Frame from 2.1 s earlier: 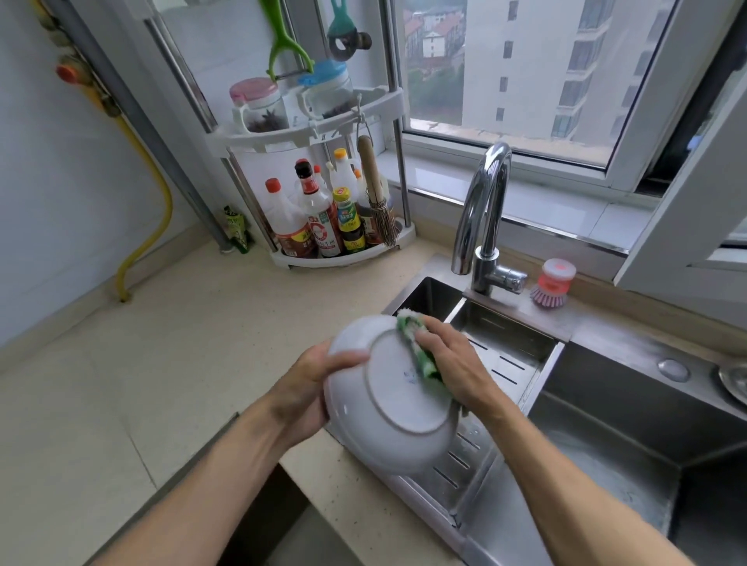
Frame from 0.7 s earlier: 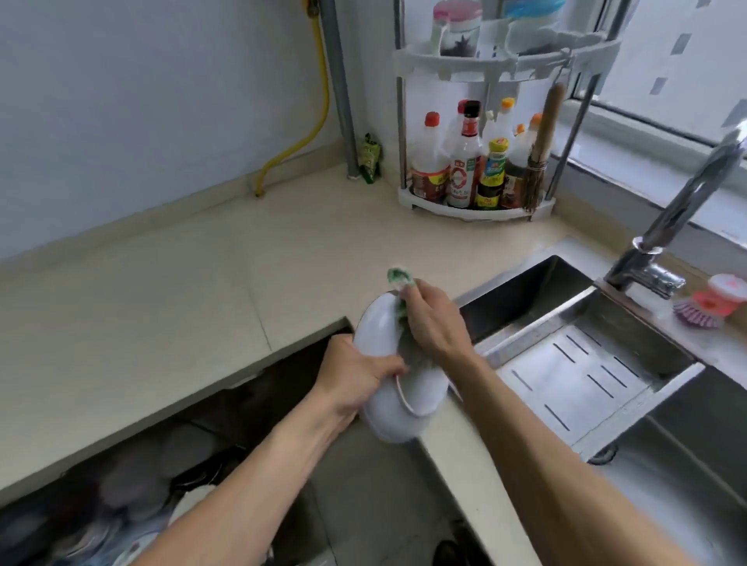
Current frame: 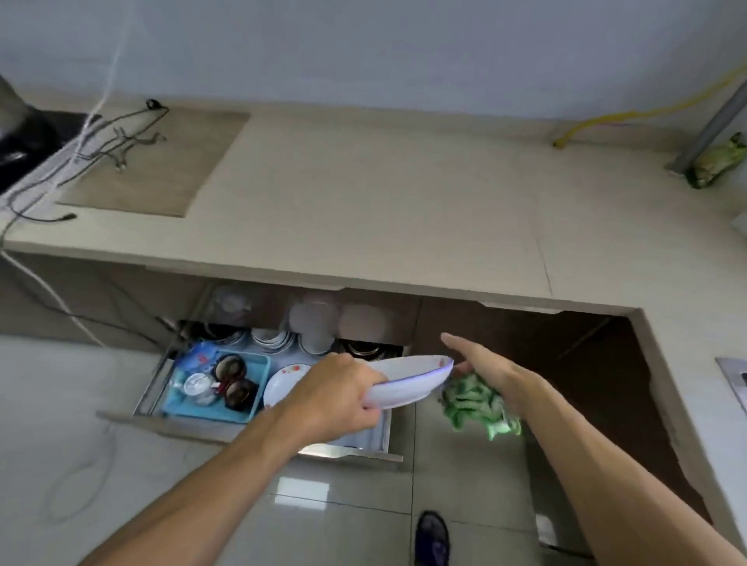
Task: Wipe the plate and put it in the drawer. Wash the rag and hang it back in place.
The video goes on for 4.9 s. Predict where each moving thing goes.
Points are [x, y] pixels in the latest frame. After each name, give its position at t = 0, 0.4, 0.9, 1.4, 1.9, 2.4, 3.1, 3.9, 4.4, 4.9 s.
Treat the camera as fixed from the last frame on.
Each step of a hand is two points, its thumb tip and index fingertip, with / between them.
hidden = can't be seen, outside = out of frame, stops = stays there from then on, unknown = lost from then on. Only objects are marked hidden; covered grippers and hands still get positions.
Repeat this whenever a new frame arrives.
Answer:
white plate with blue rim and flower pattern: [403, 382] [294, 368] [272, 379] [285, 391] [294, 394] [288, 391] [286, 380] [286, 380] hidden hidden
green and white striped rag: [476, 406] [360, 393] [315, 423] [311, 433] [320, 438] [313, 427] [303, 409] [295, 377] [360, 357] [638, 382]
brown dish drawer with metal rack: [268, 397] [268, 397] [268, 397] [268, 397] [268, 397] [268, 397] [259, 394] [262, 345] [255, 335] [255, 335]
left hand: [376, 398]/[376, 396] [272, 401]/[257, 353] [237, 389]/[242, 383] [256, 397]/[257, 392] [269, 398]/[263, 387] [268, 399]/[264, 391] [245, 449]/[252, 427] [271, 385]/[277, 362] [346, 353]/[344, 347] [663, 447]/[640, 368]
right hand: [442, 343]/[441, 383] [334, 370]/[342, 379] [299, 392]/[303, 405] [306, 405]/[304, 417] [315, 407]/[321, 419] [304, 406]/[315, 421] [288, 462]/[298, 435] [303, 386]/[294, 366] [355, 363]/[369, 354] [638, 384]/[633, 393]

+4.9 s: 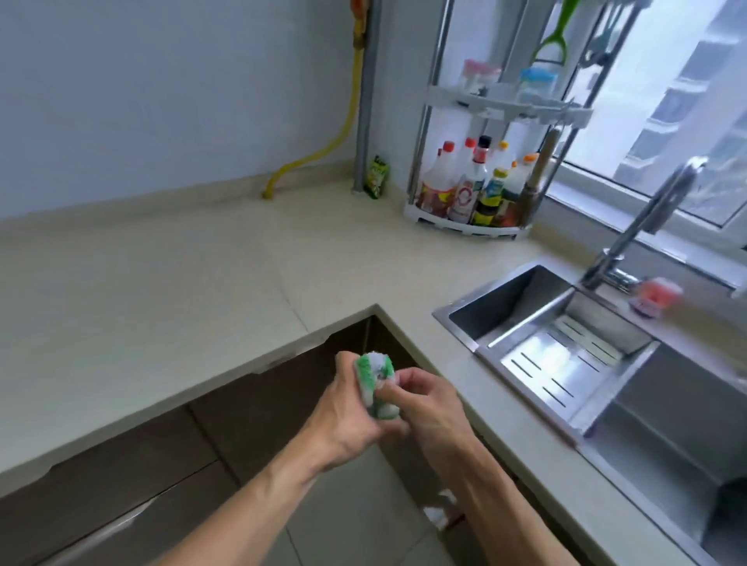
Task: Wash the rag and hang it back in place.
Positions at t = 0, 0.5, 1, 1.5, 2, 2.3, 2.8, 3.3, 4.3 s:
green and white striped rag: [376, 382] [524, 344] [561, 303] [590, 306] [590, 308] [590, 305] [588, 294] [578, 234] [514, 185]
left hand: [414, 426]/[374, 368] [515, 376]/[515, 358] [539, 305]/[545, 303] [570, 336]/[579, 325] [570, 317]/[572, 315] [568, 311]/[569, 310] [565, 315]/[570, 301] [561, 270]/[552, 252] [506, 176]/[511, 180]
right hand: [376, 384]/[377, 393] [515, 374]/[514, 330] [562, 321]/[562, 315] [579, 328]/[578, 309] [589, 312]/[580, 305] [591, 318]/[579, 310] [580, 318]/[578, 306] [564, 250]/[564, 248] [518, 196]/[516, 171]

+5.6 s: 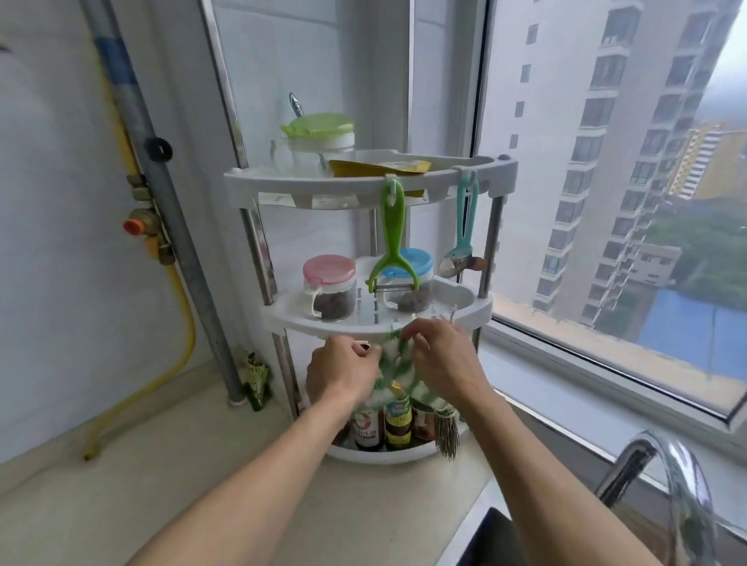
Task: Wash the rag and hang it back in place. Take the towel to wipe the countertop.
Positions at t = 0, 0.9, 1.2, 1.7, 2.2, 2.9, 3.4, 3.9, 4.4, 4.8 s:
green and white striped rag: [396, 371] outside hidden hidden hidden hidden hidden hidden hidden hidden
left hand: [375, 342]/[370, 366] outside unknown
right hand: [417, 335]/[396, 334] outside unknown

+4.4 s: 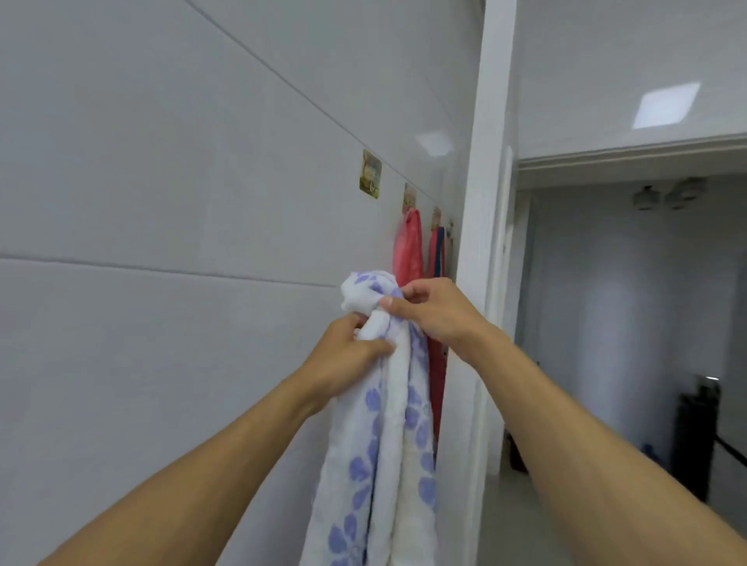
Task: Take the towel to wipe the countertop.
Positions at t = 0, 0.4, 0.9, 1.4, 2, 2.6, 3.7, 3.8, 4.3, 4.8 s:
white towel with purple flowers: [379, 426] outside hidden hidden hidden hidden hidden hidden hidden hidden
left hand: [387, 349]/[384, 336] [515, 503]/[487, 469] unknown
right hand: [379, 301]/[392, 315] outside unknown

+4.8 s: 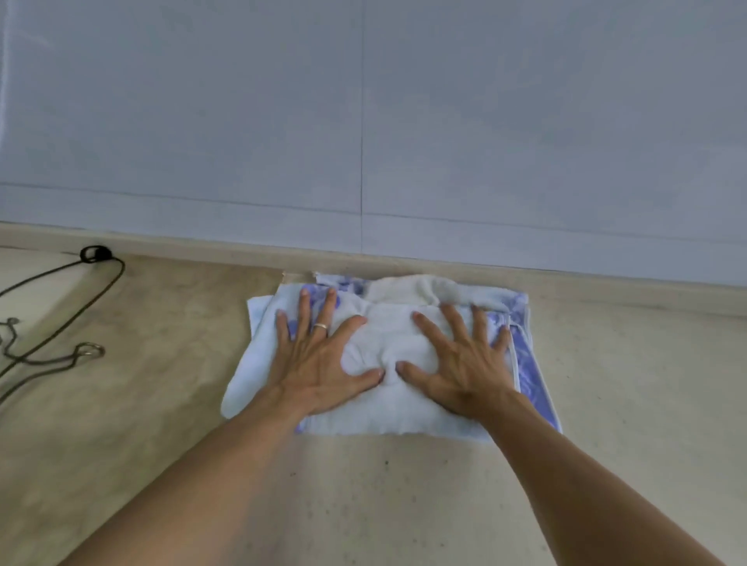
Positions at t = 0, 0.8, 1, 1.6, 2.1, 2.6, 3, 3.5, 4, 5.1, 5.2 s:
white towel with purple flowers: [388, 356] outside outside [528, 435] [532, 377] outside [696, 527] [655, 353] outside outside outside
left hand: [380, 370]/[360, 303] outside/[346, 517] outside [554, 440]/[498, 356] [535, 377]/[514, 329] outside [723, 515]/[671, 433] [672, 344]/[643, 306] outside outside outside
right hand: [399, 362]/[418, 307] outside/[439, 525] outside [550, 422]/[559, 369] [557, 379]/[556, 336] outside [745, 521]/[734, 456] [687, 346]/[687, 311] outside outside outside

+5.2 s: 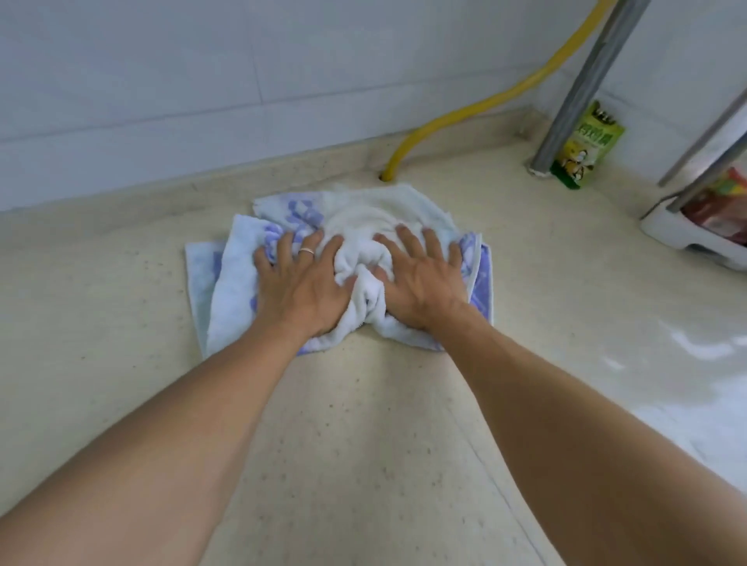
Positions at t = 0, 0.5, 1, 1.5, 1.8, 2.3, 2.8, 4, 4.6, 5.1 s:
white towel with purple flowers: [348, 268] [444, 527] [442, 233] [482, 259] [634, 446] [578, 305] [561, 240] outside outside hidden
left hand: [353, 264]/[337, 233] [503, 537]/[426, 430] [457, 216]/[431, 186] [498, 262]/[474, 231] [700, 463]/[603, 387] [596, 289]/[564, 253] [581, 243]/[553, 218] outside outside unknown
right hand: [372, 266]/[377, 228] [475, 502]/[484, 411] [457, 223]/[459, 182] [501, 254]/[491, 219] [693, 450]/[642, 376] [604, 286]/[591, 250] [598, 245]/[576, 217] outside outside unknown

